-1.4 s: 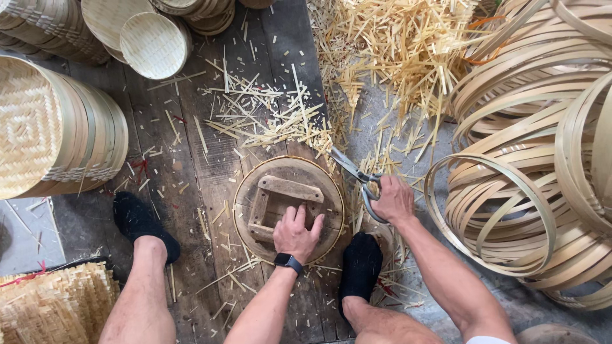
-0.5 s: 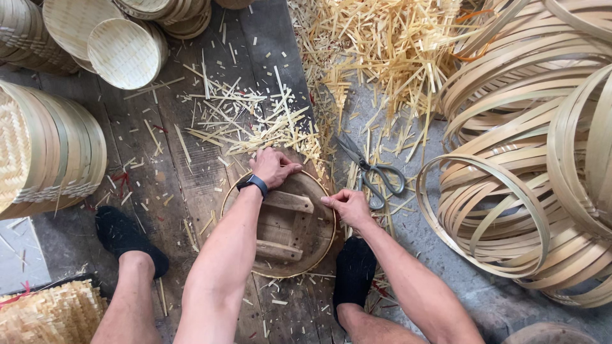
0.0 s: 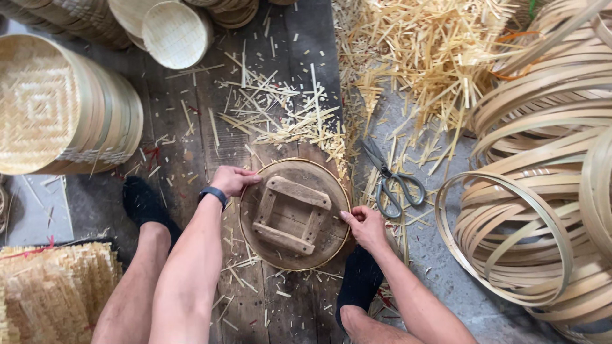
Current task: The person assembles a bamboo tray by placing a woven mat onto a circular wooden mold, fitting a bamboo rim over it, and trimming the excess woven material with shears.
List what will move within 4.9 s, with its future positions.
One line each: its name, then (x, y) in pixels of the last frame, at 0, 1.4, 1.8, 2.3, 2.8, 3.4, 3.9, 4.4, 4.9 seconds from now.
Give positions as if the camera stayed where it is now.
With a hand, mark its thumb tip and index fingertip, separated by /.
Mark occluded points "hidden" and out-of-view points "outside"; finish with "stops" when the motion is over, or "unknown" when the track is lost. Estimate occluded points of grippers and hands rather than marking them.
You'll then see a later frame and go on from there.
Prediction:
round wooden mold: (294, 214) (291, 192) (269, 205) (253, 208) (299, 212) (254, 204) (254, 204) (254, 204) hidden
round woven bamboo tray: (295, 215) (297, 190) (282, 200) (263, 168) (218, 176) (275, 205) (287, 204) (292, 200) (273, 194)
left hand: (258, 178)/(255, 176) (290, 240)/(286, 241) (276, 237)/(272, 233) (224, 221)/(224, 182) (129, 172)/(157, 171) (213, 185)/(215, 179) (229, 193)/(224, 182) (232, 189)/(221, 175) (327, 236)/(322, 209)
right hand: (343, 214)/(350, 216) (347, 207)/(350, 206) (296, 217)/(307, 192) (314, 187)/(288, 172) (351, 203)/(323, 198) (334, 206)/(345, 216) (358, 203)/(364, 223) (371, 196)/(370, 216) (385, 214)/(383, 229)

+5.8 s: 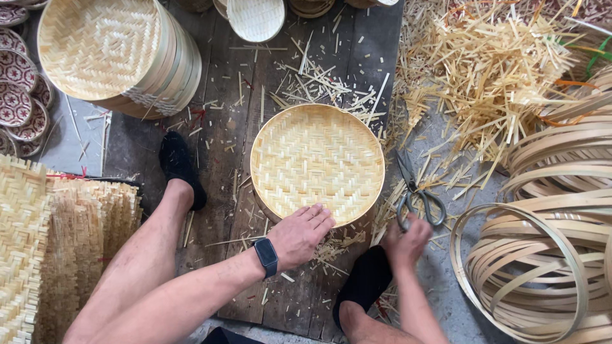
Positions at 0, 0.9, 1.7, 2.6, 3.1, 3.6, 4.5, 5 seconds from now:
large metal shears: (413, 191) (404, 179) (394, 177) (401, 191) (400, 181) (429, 178) (437, 178) (437, 178)
round woven bamboo tray: (318, 165) (323, 189) (323, 188) (316, 186) (316, 183) outside (84, 26) (86, 37)
square woven bamboo mat: (14, 248) (14, 248) (14, 248) (14, 248) (14, 248) (14, 248) (14, 248) outside
left hand: (312, 238)/(330, 218) (291, 265)/(315, 246) (289, 258)/(310, 245) (279, 257)/(298, 241) (276, 252)/(296, 236) (152, 77)/(165, 70) (146, 85)/(147, 72) (68, 229)/outside
right hand: (395, 222)/(411, 216) (405, 193)/(427, 179) (394, 192)/(413, 185) (398, 210)/(422, 194) (396, 196)/(416, 201) (409, 223)/(418, 215) (396, 229)/(391, 225) (392, 228)/(389, 224)

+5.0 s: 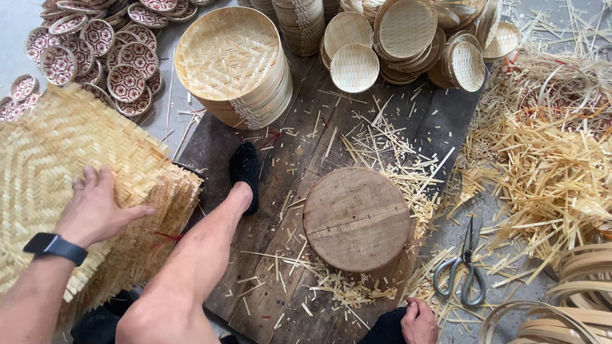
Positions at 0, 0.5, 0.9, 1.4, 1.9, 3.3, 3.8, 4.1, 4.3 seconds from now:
square woven bamboo mat: (62, 182) (233, 126) (360, 221) (359, 223) (384, 217) (403, 261) stops
left hand: (152, 209)/(100, 160) (245, 214)/(258, 188) (359, 295)/(368, 267) (310, 199)/(305, 195) (339, 236)/(337, 236) (256, 235)/(228, 223) outside (334, 340)/(317, 341) (352, 337)/(336, 333)
right hand: (414, 301)/(410, 297) (415, 289)/(415, 286) (404, 251)/(405, 245) (403, 249)/(427, 241) (354, 253)/(365, 230) outside outside outside outside

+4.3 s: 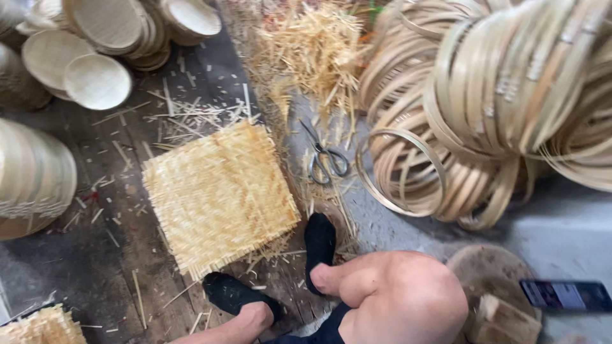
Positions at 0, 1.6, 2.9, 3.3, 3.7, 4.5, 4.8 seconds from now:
bamboo rim hoop: hidden outside (254, 227) (255, 213) (216, 174) (225, 161) (219, 172)
right hand: (369, 328)/(353, 315) (550, 77)/(543, 74) (214, 173)/(257, 164) (250, 143)/(283, 152) (292, 122)/(275, 130) (305, 133)/(288, 139) (292, 138)/(287, 140)

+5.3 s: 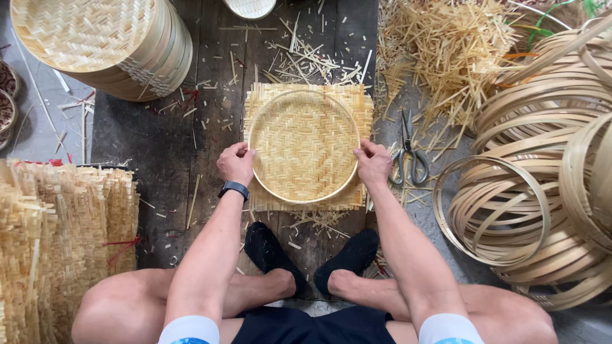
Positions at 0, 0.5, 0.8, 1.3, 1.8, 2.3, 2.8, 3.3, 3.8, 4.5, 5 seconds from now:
bamboo rim hoop: (304, 145) (301, 146) (301, 145) (303, 144) (304, 148) (317, 148) (313, 145) (314, 147) (308, 154) stops
left hand: (251, 151)/(244, 145) (251, 155)/(243, 149) (251, 151)/(243, 147) (254, 148)/(250, 146) (255, 152)/(247, 151) (313, 100)/(313, 92) (315, 98)/(312, 97) (313, 91)/(305, 103) (310, 97)/(303, 108) (302, 85)/(297, 92) (262, 115)/(265, 125)
right hand: (357, 150)/(361, 141) (352, 147)/(357, 141) (352, 147)/(357, 142) (355, 146)/(360, 141) (356, 148)/(362, 143) (281, 201)/(282, 172) (317, 102)/(322, 86) (324, 98)/(323, 91) (342, 108)/(340, 115) (318, 86)/(315, 89) (266, 100)/(283, 108)

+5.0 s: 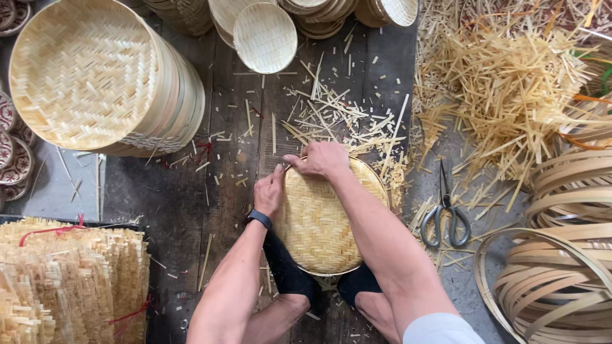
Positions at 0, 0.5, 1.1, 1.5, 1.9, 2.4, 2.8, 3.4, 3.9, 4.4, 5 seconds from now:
large metal shears: (447, 207) (447, 207) (447, 207) (447, 207) (447, 207) (447, 207) (447, 207) (434, 209) (416, 262) (405, 239) (388, 216)
round wooden mold: hidden hidden hidden hidden (336, 237) (339, 238) (347, 247) (340, 234) (335, 231) (335, 232) (332, 237)
square woven bamboo mat: (327, 212) (317, 203) (334, 203) (329, 215) (342, 237) (343, 239) (356, 250) (349, 237) (343, 233) (342, 235) (338, 241)
bamboo rim hoop: (329, 214) (317, 206) (334, 207) (329, 218) (340, 242) (342, 242) (352, 251) (345, 237) (339, 234) (338, 235) (335, 240)
left hand: (278, 167)/(281, 173) (262, 160)/(263, 167) (264, 186)/(260, 187) (260, 192)/(272, 193) (251, 203)/(285, 206) (333, 248)/(297, 227) (328, 259)/(306, 226) (369, 248)/(355, 210) (356, 260)/(367, 221) (357, 262)/(368, 222) (337, 274)/(365, 242)
right hand: (282, 159)/(301, 161) (327, 154)/(334, 141) (407, 243)/(413, 233) (404, 208)/(385, 203) (420, 223)/(393, 218) (351, 236)/(353, 204) (362, 248)/(366, 220) (424, 241)/(445, 229) (406, 271)/(425, 267) (401, 242)/(420, 241) (397, 233)/(412, 231)

